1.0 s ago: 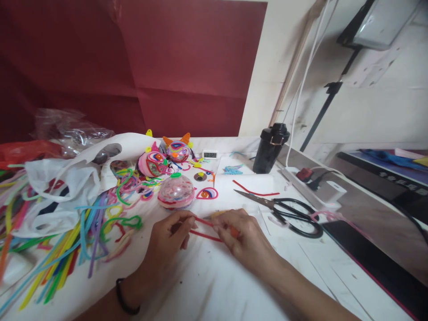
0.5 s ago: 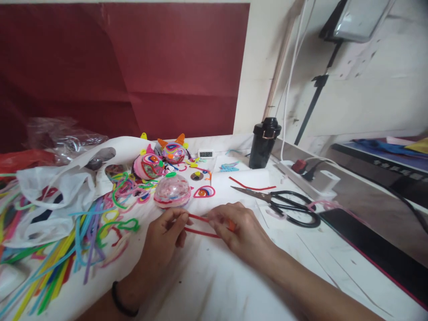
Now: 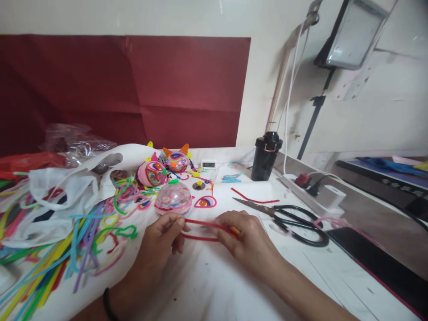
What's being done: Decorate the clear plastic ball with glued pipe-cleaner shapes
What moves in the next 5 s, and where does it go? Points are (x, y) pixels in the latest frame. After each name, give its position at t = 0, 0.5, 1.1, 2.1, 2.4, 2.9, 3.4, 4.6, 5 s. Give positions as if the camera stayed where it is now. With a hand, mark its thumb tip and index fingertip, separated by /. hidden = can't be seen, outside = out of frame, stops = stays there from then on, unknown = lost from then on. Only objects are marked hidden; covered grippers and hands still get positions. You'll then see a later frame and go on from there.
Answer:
red pipe-cleaner loop: (205, 232) (204, 229) (205, 230) (208, 227) (208, 227) (208, 227) (211, 231) (213, 278) (213, 278)
left hand: (186, 219)/(185, 230) (186, 218)/(184, 233) (188, 219)/(184, 236) (184, 217)/(188, 226) (186, 218)/(185, 224) (190, 220)/(185, 225) (189, 223)/(190, 229) (201, 245)/(203, 242) (187, 229)/(197, 225)
right hand: (216, 230)/(213, 235) (215, 225)/(213, 232) (214, 220)/(212, 227) (219, 219)/(218, 227) (218, 217)/(220, 226) (219, 219)/(220, 227) (224, 228)/(228, 235) (237, 220)/(233, 222) (241, 212)/(235, 213)

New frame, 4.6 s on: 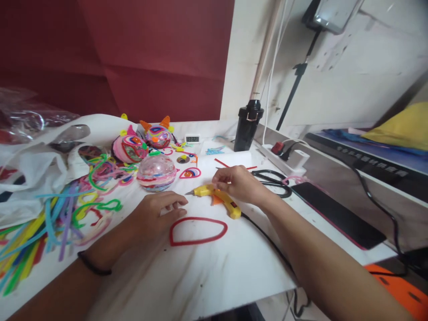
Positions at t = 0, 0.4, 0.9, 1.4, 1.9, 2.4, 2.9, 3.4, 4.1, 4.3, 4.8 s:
left hand: (184, 207)/(187, 206) (170, 195)/(180, 192) (180, 201)/(187, 203) (186, 209)/(190, 208) (188, 213)/(190, 212) (190, 224)/(191, 212) (183, 266)/(196, 215) (192, 225)/(198, 225) (213, 220)/(209, 226) (213, 216)/(206, 227) (216, 207)/(209, 222)
right hand: (218, 185)/(214, 187) (221, 178)/(216, 179) (221, 178)/(216, 178) (218, 183)/(213, 183) (222, 208)/(218, 215) (229, 223)/(222, 227) (228, 225)/(221, 234) (230, 225)/(218, 239) (235, 223)/(235, 230) (236, 224)/(237, 233) (225, 220)/(224, 228)

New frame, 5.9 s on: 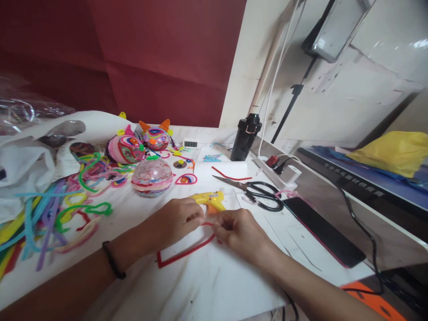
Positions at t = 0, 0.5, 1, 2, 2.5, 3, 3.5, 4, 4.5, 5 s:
red pipe-cleaner loop: (185, 242) (184, 248) (184, 249) (186, 251) (188, 250) (189, 244) (191, 245) (188, 247) (192, 243) (193, 247)
left hand: (201, 217)/(198, 227) (204, 219)/(197, 233) (204, 221)/(197, 234) (204, 224)/(198, 235) (201, 223)/(202, 234) (201, 225)/(201, 234) (183, 222)/(183, 224) (168, 279)/(172, 239) (179, 264)/(182, 232) (201, 226)/(200, 234)
right hand: (219, 230)/(220, 240) (217, 230)/(220, 240) (218, 232)/(220, 242) (219, 234)/(222, 248) (217, 230)/(224, 243) (219, 237)/(224, 249) (226, 236)/(226, 243) (194, 234)/(187, 238) (217, 225)/(218, 234) (223, 231)/(218, 235)

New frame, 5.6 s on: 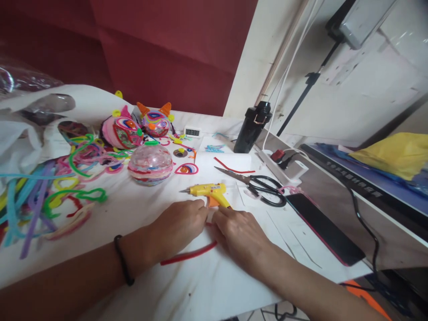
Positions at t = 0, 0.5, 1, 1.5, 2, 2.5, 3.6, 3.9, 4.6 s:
red pipe-cleaner loop: (188, 243) (187, 245) (188, 246) (189, 246) (187, 248) (187, 248) (187, 248) (187, 248) (179, 266)
left hand: (201, 217)/(200, 225) (205, 215)/(201, 227) (199, 219)/(198, 230) (203, 221)/(201, 230) (195, 209)/(192, 217) (160, 272)/(163, 240) (146, 270)/(163, 235) (175, 227)/(185, 225) (206, 232)/(201, 240)
right hand: (223, 226)/(217, 230) (223, 226)/(217, 231) (224, 226)/(222, 236) (222, 230)/(223, 240) (232, 233)/(227, 240) (226, 240)/(221, 246) (224, 241)/(218, 251) (225, 241)/(223, 252) (215, 237)/(212, 248)

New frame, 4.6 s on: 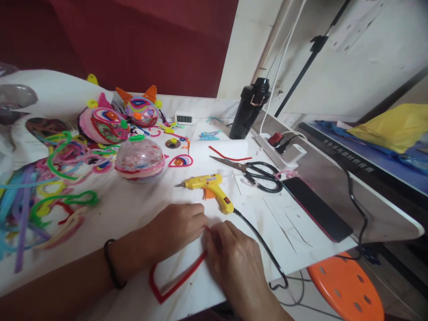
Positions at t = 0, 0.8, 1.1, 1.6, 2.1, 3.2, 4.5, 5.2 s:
red pipe-cleaner loop: (178, 262) (181, 269) (182, 272) (184, 269) (176, 258) (176, 252) (173, 254) (175, 252)
left hand: (203, 225)/(200, 232) (204, 222)/(198, 233) (203, 221)/(199, 233) (186, 226)/(178, 232) (175, 233)/(175, 239) (196, 215)/(192, 227) (194, 220)/(191, 229) (193, 222)/(191, 229)
right hand: (212, 230)/(210, 239) (214, 230)/(208, 236) (214, 230)/(207, 235) (218, 232)/(208, 225) (217, 243)/(210, 251) (211, 234)/(207, 242) (208, 249)/(210, 251) (200, 239)/(207, 244)

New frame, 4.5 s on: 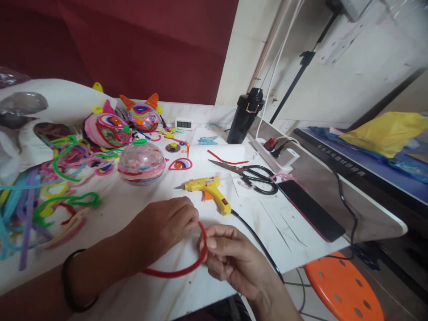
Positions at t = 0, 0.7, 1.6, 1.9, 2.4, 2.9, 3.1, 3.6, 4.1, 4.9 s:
left hand: (193, 218)/(191, 228) (192, 222)/(190, 229) (159, 260)/(168, 227) (161, 265)/(168, 230) (148, 256)/(157, 227) (150, 259)/(155, 233) (149, 259)/(155, 236) (151, 267)/(155, 239) (154, 271)/(156, 243) (155, 261)/(154, 258)
right hand: (207, 245)/(209, 248) (200, 237)/(206, 242) (203, 254)/(196, 248) (201, 253)/(198, 237) (183, 228)/(176, 229) (161, 232)/(159, 236) (161, 232)/(157, 237) (161, 232)/(160, 243) (161, 233)/(157, 241) (173, 231)/(166, 240)

